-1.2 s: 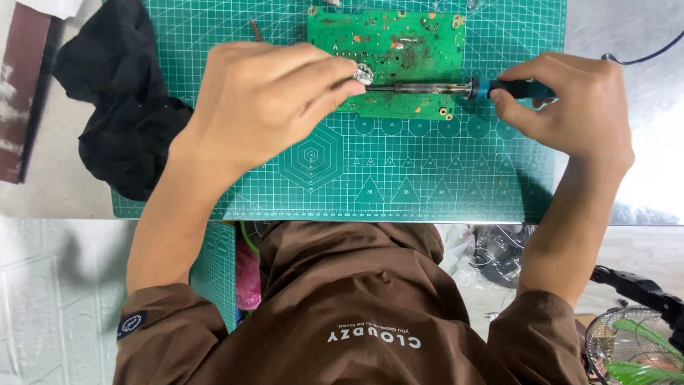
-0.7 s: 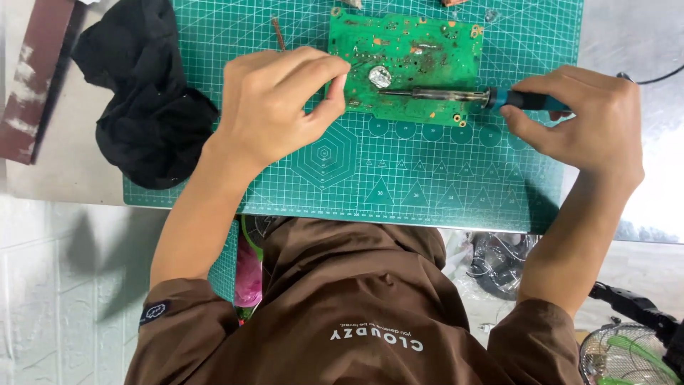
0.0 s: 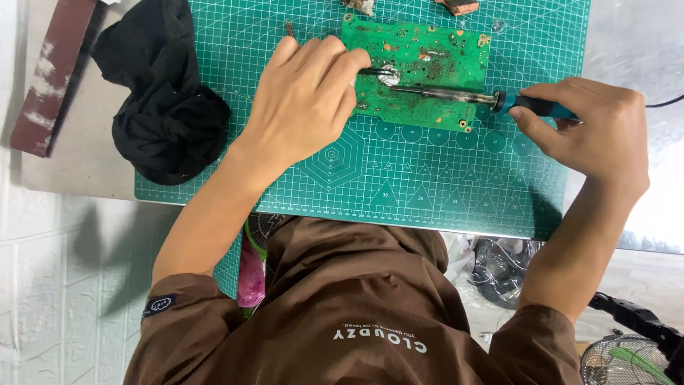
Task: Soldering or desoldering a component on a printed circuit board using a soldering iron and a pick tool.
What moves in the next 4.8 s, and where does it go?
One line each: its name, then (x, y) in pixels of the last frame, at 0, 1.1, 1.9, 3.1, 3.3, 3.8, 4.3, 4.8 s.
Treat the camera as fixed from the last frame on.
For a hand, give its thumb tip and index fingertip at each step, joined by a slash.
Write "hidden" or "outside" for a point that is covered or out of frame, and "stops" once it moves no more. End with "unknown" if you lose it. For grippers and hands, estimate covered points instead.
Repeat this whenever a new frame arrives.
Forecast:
thin metal pick tool with brown end: (333, 58) (321, 64) stops
left hand: (346, 67)/(359, 63) (341, 77)/(338, 100) (344, 78)/(340, 102) (337, 62)/(349, 85) (339, 61)/(352, 81) (337, 61)/(351, 83) (321, 60)/(346, 75) (323, 58)/(347, 75)
right hand: (514, 112)/(527, 96) (515, 110)/(528, 98) (515, 112)/(528, 98) (520, 112)/(531, 100) (517, 112)/(528, 102) (509, 121)/(523, 103) (521, 114)/(539, 95) (525, 111)/(546, 91)

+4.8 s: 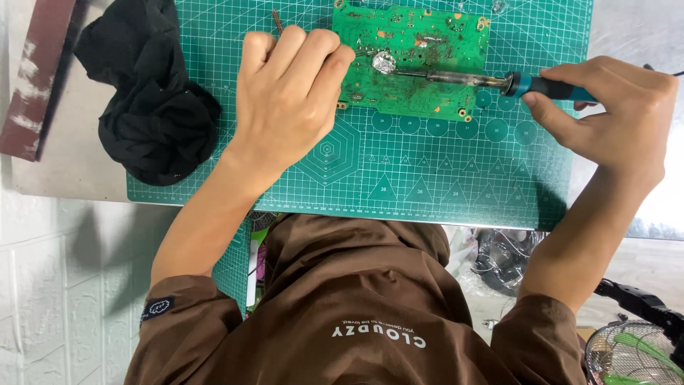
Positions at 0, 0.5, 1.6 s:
soldering iron with teal and black handle: (508, 83) (521, 81) (486, 86)
thin metal pick tool with brown end: (301, 52) (298, 50) (323, 53)
left hand: (309, 47)/(336, 64) (322, 38)/(335, 56) (345, 55)/(354, 75)
right hand: (526, 96)/(548, 74) (540, 90)/(558, 72) (517, 85)/(515, 83)

